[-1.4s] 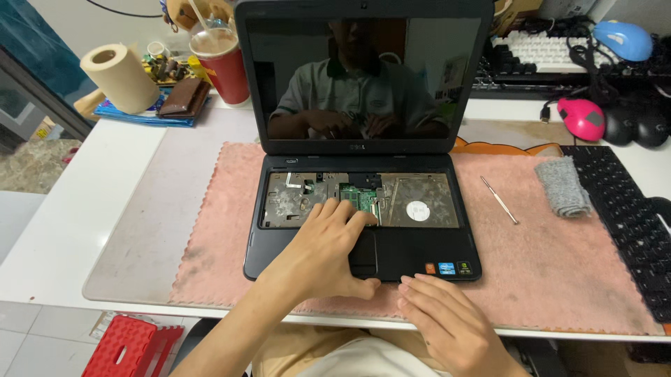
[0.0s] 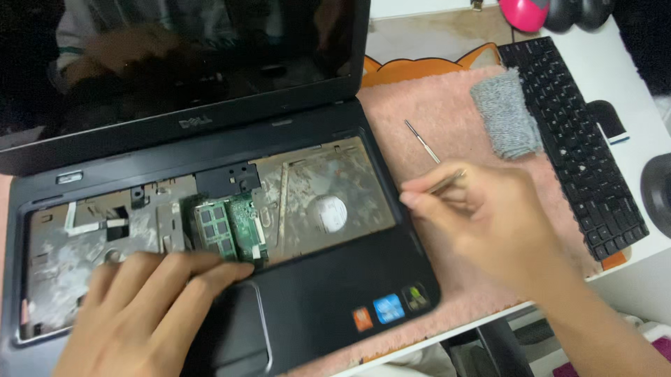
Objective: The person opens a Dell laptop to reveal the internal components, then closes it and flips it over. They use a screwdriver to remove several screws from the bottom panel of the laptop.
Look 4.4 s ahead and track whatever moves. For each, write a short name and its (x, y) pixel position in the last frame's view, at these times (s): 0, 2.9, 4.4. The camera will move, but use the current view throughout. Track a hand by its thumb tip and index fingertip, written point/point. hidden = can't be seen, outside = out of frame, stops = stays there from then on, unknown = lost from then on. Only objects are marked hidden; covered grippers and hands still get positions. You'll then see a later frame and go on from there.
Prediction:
black Dell laptop: (204, 173) (183, 194) (142, 210)
silver precision screwdriver: (445, 183) hidden (385, 216)
left hand: (255, 336)/(249, 271) outside outside
right hand: (412, 204)/(410, 195) (442, 178)/(428, 137) (397, 186)/(351, 163)

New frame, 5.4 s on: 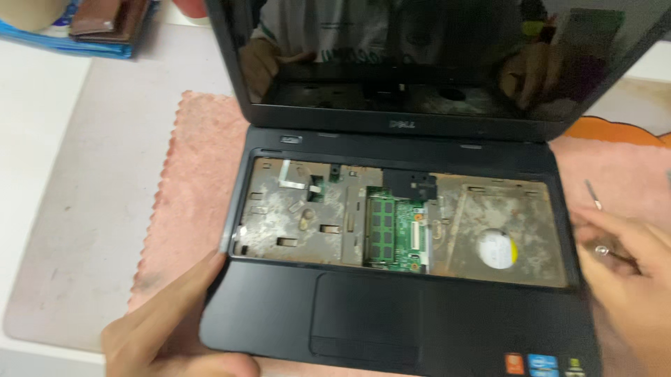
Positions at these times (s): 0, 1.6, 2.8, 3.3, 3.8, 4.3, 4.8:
black Dell laptop: (401, 176) (403, 178) (408, 186) (406, 182) (410, 184) (404, 198) (402, 200)
silver precision screwdriver: (612, 256) (618, 329) (645, 353) (637, 354) (646, 359) (653, 346) hidden
left hand: (236, 349)/(227, 283) outside/(221, 303) (269, 362)/(202, 258) (257, 361)/(192, 247) (263, 357)/(199, 247) (272, 371)/(196, 246) (275, 367)/(177, 214)
right hand: (569, 247)/(574, 210) outside/(584, 273) outside/(581, 269) outside/(587, 281) outside/(584, 282) outside/(584, 271) outside/(584, 274)

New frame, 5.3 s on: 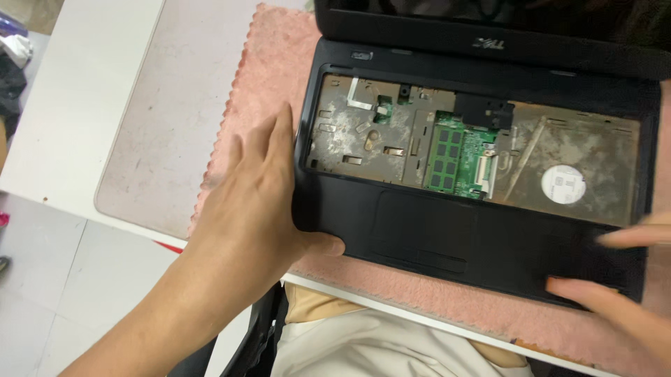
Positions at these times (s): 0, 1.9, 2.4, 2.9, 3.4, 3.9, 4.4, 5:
black Dell laptop: (477, 126) (470, 77) stops
silver precision screwdriver: hidden outside hidden hidden hidden (541, 120) (567, 131) (574, 216)
left hand: (338, 258)/(281, 111) (299, 129)/(286, 116) (308, 108)/(302, 81) (343, 53)/(318, 53) (325, 59)/(312, 59) (426, 87)/(451, 44) (446, 109)/(455, 54) (378, 154)/(376, 86)

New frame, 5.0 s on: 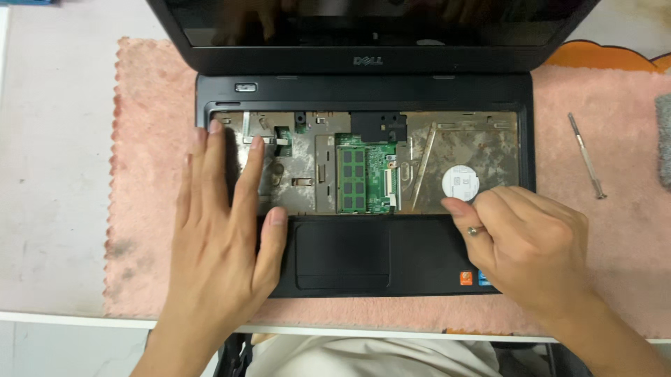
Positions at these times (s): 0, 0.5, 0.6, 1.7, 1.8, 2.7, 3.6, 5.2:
black Dell laptop: (365, 131) (365, 131) (365, 131) (379, 189) (375, 201) (347, 186) outside (367, 218)
silver precision screwdriver: (476, 230) (529, 200) (646, 113) hidden hidden hidden (588, 270) (458, 114)
left hand: (278, 216)/(259, 146) (214, 171)/(163, 88) (141, 82)/outside (145, 343)/(139, 315) (210, 349)/(212, 320) (447, 331)/(455, 263) unknown
right hand: (456, 201)/(499, 243) (530, 194)/(509, 200) (606, 119)/(568, 110) (669, 250)/(596, 230) (633, 317)/(578, 279) (530, 256)/(509, 260) (541, 293)/(516, 202) (450, 99)/(424, 124)

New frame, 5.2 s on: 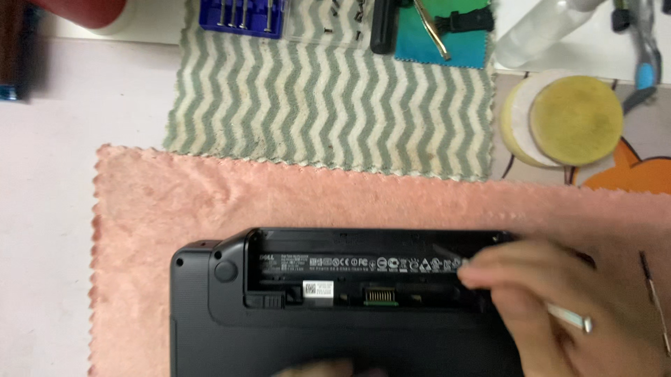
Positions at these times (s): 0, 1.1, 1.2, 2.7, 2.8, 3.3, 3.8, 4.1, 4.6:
silver precision screwdriver: (514, 288) (375, 278) (376, 276) outside (667, 300) outside (385, 26) outside outside
left hand: (407, 374)/(416, 350) (393, 337)/(397, 287) (393, 332)/(394, 285) outside/(426, 356) outside/(425, 353) outside (237, 119)/(256, 123) (228, 122)/(244, 115) (145, 96)/(203, 75)
right hand: (504, 270)/(466, 277) (396, 332)/(376, 297) (394, 324)/(371, 284) (652, 325)/(661, 309) (628, 322)/(641, 299) outside (349, 40)/(361, 33) (332, 21)/(356, 10) (327, 17)/(344, 41)

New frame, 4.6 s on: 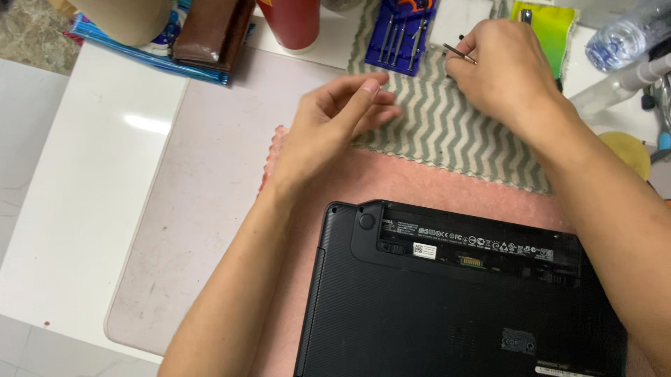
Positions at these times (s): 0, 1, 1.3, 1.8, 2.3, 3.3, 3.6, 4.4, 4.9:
silver precision screwdriver: (467, 57) (444, 132) (446, 134) (497, 162) (470, 201) (417, 192) (411, 188) (398, 197) (391, 202)
tiny black screw: hidden hidden (422, 119) (430, 164) (426, 223) hidden hidden hidden hidden
left hand: (375, 89)/(391, 85) (402, 127)/(409, 128) (412, 156)/(403, 159) (418, 201)/(416, 192) (425, 236)/(410, 232) (370, 211)/(394, 215) (368, 202)/(390, 212) (326, 152)/(363, 155) (340, 152)/(355, 134)
right hand: (453, 65)/(459, 82) (415, 142)/(409, 120) (451, 151)/(435, 130) (471, 177)/(461, 168) (449, 220)/(461, 194) (410, 210)/(412, 193) (407, 204)/(405, 187) (367, 212)/(400, 186) (412, 204)/(419, 197)

